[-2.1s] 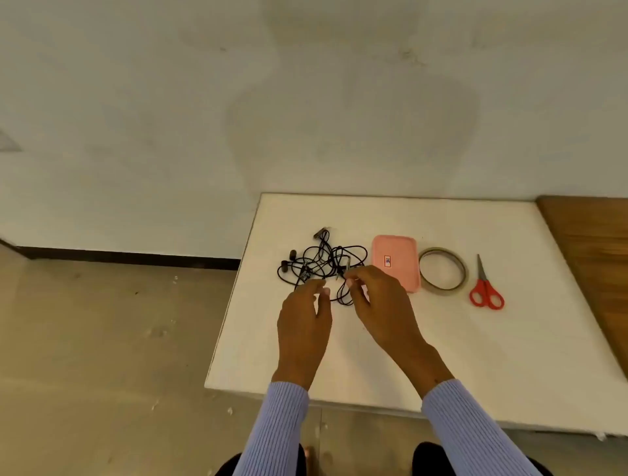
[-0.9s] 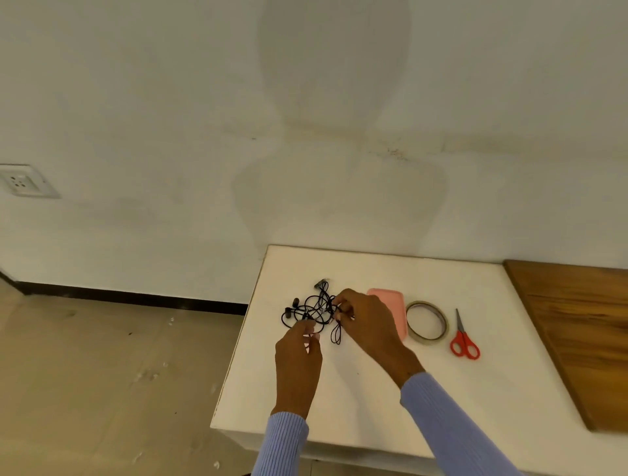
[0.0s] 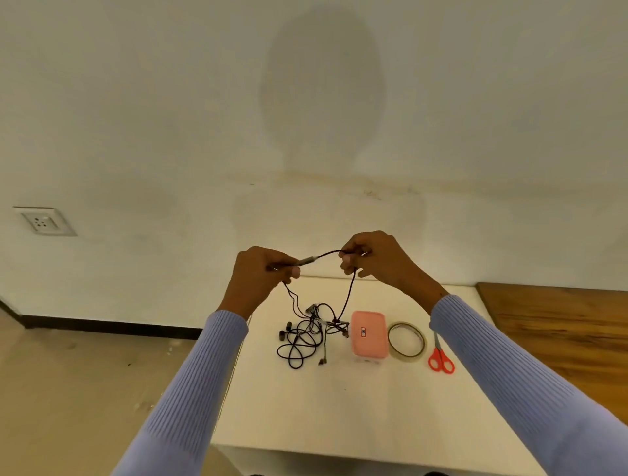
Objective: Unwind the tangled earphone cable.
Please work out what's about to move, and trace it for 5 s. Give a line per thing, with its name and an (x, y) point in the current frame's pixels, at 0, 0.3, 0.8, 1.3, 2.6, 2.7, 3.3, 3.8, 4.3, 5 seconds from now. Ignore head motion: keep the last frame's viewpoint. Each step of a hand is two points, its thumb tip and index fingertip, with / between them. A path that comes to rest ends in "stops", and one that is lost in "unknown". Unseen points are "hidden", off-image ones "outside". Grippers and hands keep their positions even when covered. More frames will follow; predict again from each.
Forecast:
black earphones with grey splitter: (324, 294) (324, 293) (320, 281) (318, 296) (343, 340) (341, 344) (347, 363) (351, 378) (347, 367) (354, 373)
left hand: (298, 269)/(297, 261) (325, 248)/(325, 246) (336, 291)/(334, 285) (313, 295)/(309, 292) (321, 312)/(327, 313) (325, 319)/(331, 319) (354, 342)/(351, 335) (355, 339)/(355, 343) (320, 325)/(326, 329) (365, 360)/(366, 352)
right hand: (345, 258)/(343, 256) (312, 280)/(316, 265) (319, 248)/(312, 253) (371, 269)/(362, 270) (359, 322)/(354, 322) (365, 327)/(360, 323) (380, 371)/(374, 345) (361, 360)/(358, 346) (395, 372)/(398, 364) (363, 347)/(361, 354)

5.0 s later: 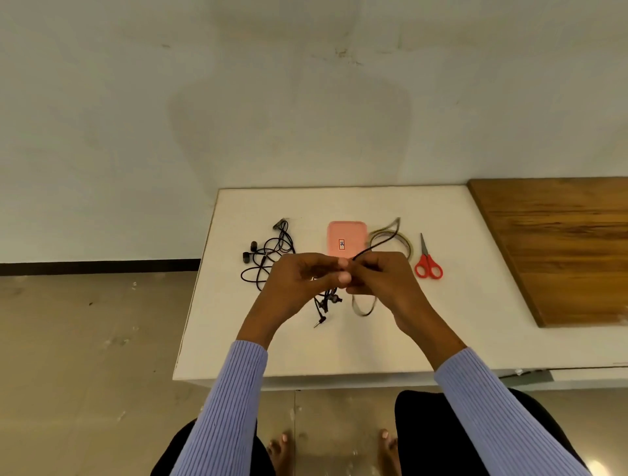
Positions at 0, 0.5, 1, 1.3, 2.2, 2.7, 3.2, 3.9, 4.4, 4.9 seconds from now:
black earphones with grey splitter: (332, 291) (330, 283) (325, 280) (327, 278) (328, 276) (329, 278) (325, 281) (333, 276) (339, 271) (340, 275)
left hand: (345, 275)/(345, 266) (325, 265)/(330, 264) (315, 256)/(316, 261) (315, 256)/(316, 258) (310, 254)/(316, 253) (312, 256)/(320, 255) (308, 265)/(323, 262) (313, 260)/(321, 255) (278, 240)/(286, 234) (335, 273)/(333, 263)
right hand: (342, 260)/(340, 269) (337, 277)/(335, 269) (348, 263)/(340, 264) (335, 268)/(329, 265) (351, 254)/(341, 272) (333, 271)/(329, 265) (346, 257)/(346, 253) (319, 272)/(335, 247) (353, 263)/(351, 261) (349, 241)/(342, 245)

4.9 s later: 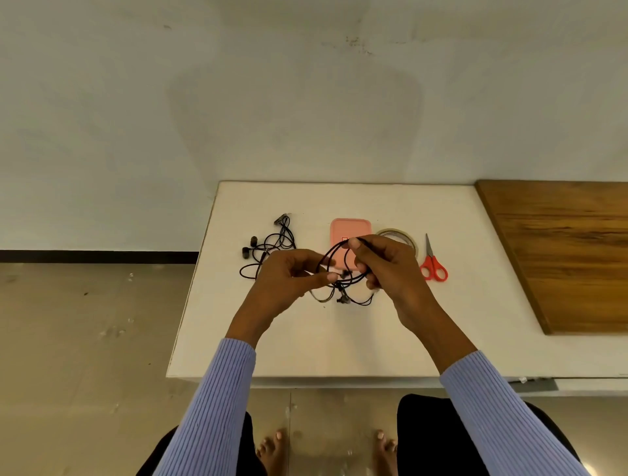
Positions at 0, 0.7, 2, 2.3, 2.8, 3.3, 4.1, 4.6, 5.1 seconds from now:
black earphones with grey splitter: (343, 275) (358, 267) (344, 261) (343, 262) (334, 285) (327, 289) (352, 286) (353, 290) (357, 293)
left hand: (338, 273)/(336, 262) (276, 240)/(285, 241) (273, 222)/(293, 227) (257, 223)/(283, 232) (276, 247)/(299, 251) (290, 242)/(315, 245) (215, 261)/(239, 262) (276, 285)/(268, 286) (314, 269)/(314, 315)
right hand: (354, 240)/(346, 244) (405, 226)/(394, 230) (395, 241)/(385, 235) (393, 240)/(394, 235) (362, 271)/(377, 260) (318, 279)/(332, 262) (432, 239)/(421, 234) (406, 246)/(400, 242) (378, 275)/(373, 270)

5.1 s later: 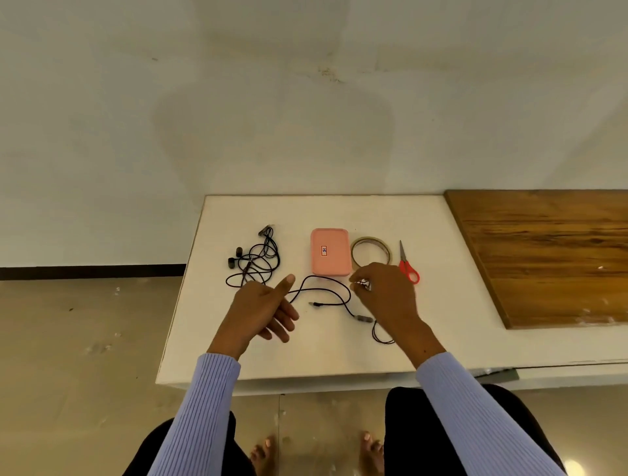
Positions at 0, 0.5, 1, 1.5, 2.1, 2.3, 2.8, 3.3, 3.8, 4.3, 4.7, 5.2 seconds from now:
black earphones with grey splitter: (336, 296) (312, 293) (308, 286) (304, 288) (338, 288) (346, 296) (338, 301) (342, 287) (335, 285) (325, 275) (324, 274) (316, 277)
left hand: (293, 275)/(295, 318) (303, 283)/(306, 286) (319, 279)/(316, 270) (301, 263)/(302, 261) (242, 252)/(245, 251) (247, 262)/(246, 256) (312, 279)/(314, 265) (291, 272)/(295, 268) (300, 275)/(304, 248) (276, 271)/(283, 263) (294, 290)/(287, 250) (304, 265)/(302, 276)
right hand: (353, 280)/(350, 275) (317, 300)/(311, 297) (308, 284)/(317, 272) (302, 271)/(303, 267) (347, 263)/(345, 258) (345, 263)/(345, 261) (314, 272)/(315, 272) (335, 274)/(334, 270) (330, 273)/(332, 271) (338, 267)/(335, 262) (332, 268)/(332, 267) (322, 274)/(322, 274)

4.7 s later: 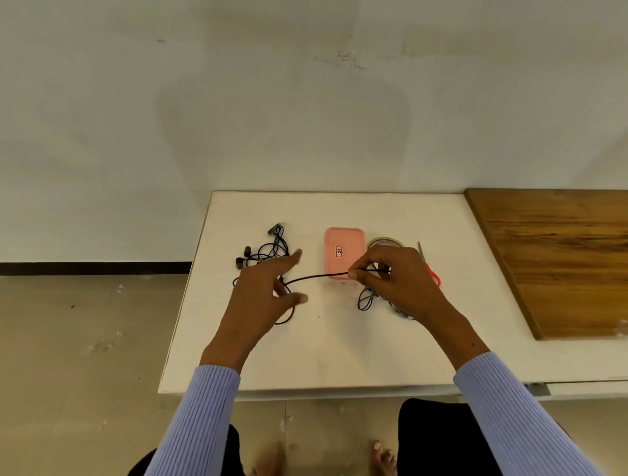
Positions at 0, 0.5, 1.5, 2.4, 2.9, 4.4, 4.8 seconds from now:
left hand: (309, 296)/(302, 252) (321, 269)/(319, 280) (331, 272)/(332, 267) (325, 273)/(328, 268) (339, 285)/(326, 243) (311, 261)/(312, 260) (285, 269)/(291, 251)
right hand: (351, 272)/(350, 270) (341, 279)/(341, 278) (349, 277)/(346, 273) (335, 278)/(333, 276) (361, 268)/(362, 267) (353, 271)/(349, 265) (353, 273)/(342, 267)

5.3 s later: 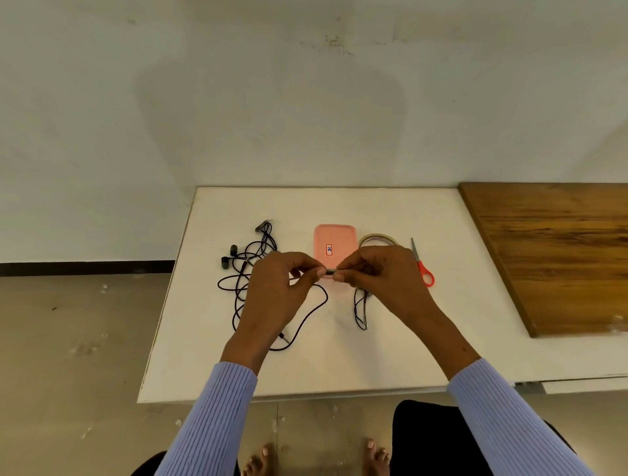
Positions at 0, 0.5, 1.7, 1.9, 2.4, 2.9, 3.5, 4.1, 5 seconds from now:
black earphones with grey splitter: (324, 287) (322, 286) (313, 277) (317, 279) (317, 279) (319, 276) (326, 291) (317, 285) (320, 293)
left hand: (325, 266)/(326, 270) (322, 254)/(323, 251) (277, 250)/(278, 247) (295, 257)/(300, 256) (307, 260)/(312, 260) (291, 261)/(298, 261) (332, 269)/(342, 270) (291, 258)/(296, 268) (321, 261)/(329, 258)
right hand: (335, 276)/(337, 269) (340, 269)/(342, 266) (353, 285)/(350, 289) (345, 298)/(349, 293) (322, 285)/(322, 261) (367, 272)/(366, 275) (335, 269)/(334, 275) (361, 270)/(360, 274) (341, 263)/(341, 261)

